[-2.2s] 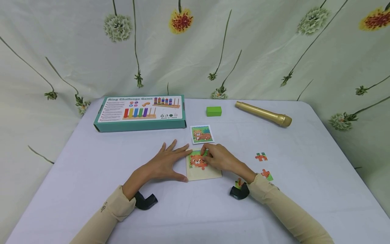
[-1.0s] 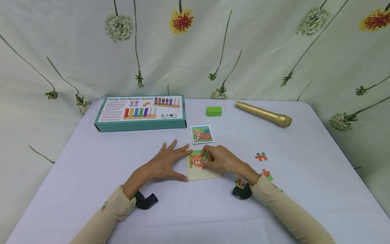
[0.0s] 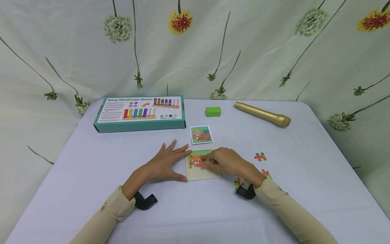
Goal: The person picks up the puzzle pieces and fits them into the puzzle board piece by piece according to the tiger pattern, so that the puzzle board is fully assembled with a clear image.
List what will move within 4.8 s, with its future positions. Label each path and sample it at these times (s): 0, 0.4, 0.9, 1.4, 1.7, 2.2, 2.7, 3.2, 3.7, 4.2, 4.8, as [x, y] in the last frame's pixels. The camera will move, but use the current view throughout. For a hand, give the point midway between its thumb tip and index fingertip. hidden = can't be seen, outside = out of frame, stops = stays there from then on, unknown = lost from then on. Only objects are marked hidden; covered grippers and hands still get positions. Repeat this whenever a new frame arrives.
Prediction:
right hand: [195, 162] [195, 163] [197, 166] [198, 169] [199, 169] [213, 161] [237, 152] [253, 155] [256, 157] [257, 156] [258, 152]

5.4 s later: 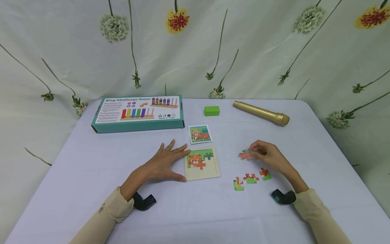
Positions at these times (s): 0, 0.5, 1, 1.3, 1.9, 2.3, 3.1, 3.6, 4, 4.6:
orange and teal puzzle piece: [246, 155] [231, 155] [217, 158] [212, 160] [210, 161] stops
right hand: [242, 152] [226, 152] [213, 154] [207, 157] [205, 158] [204, 158] [204, 157] [203, 158] [202, 159] [209, 162]

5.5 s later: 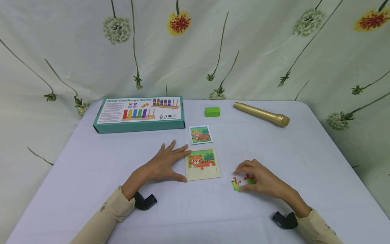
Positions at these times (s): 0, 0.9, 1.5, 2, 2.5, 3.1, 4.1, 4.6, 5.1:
green, white and orange corner puzzle piece: [236, 184] [234, 184] [233, 183] [232, 183] [229, 174] [217, 166] [195, 169] stops
right hand: [229, 182] [229, 184] [227, 182] [225, 179] [222, 171] [211, 162] [188, 165] stops

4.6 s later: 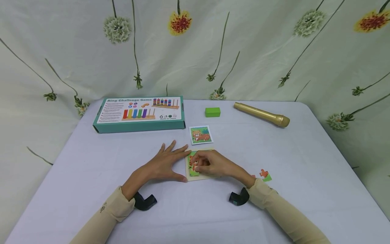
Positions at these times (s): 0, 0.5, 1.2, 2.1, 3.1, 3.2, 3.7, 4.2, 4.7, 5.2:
orange and green edge puzzle piece: [253, 177] [253, 177] [253, 177] [253, 177] [253, 177] [253, 177] [252, 179] [251, 177] [247, 174] [239, 169]
right hand: [187, 167] [187, 168] [187, 169] [190, 168] [239, 172] [241, 173] [241, 179] [240, 177] [237, 173] [229, 166]

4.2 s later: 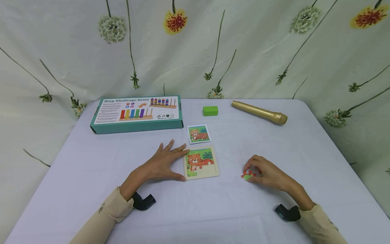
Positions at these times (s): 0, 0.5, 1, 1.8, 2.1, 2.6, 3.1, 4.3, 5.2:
orange and green edge puzzle piece: [248, 176] [244, 172] [236, 167] [217, 163] [213, 164] [208, 166] [203, 169] [201, 171] [201, 171]
right hand: [238, 176] [235, 172] [227, 165] [211, 161] [208, 163] [202, 164] [198, 166] [196, 169] [197, 171]

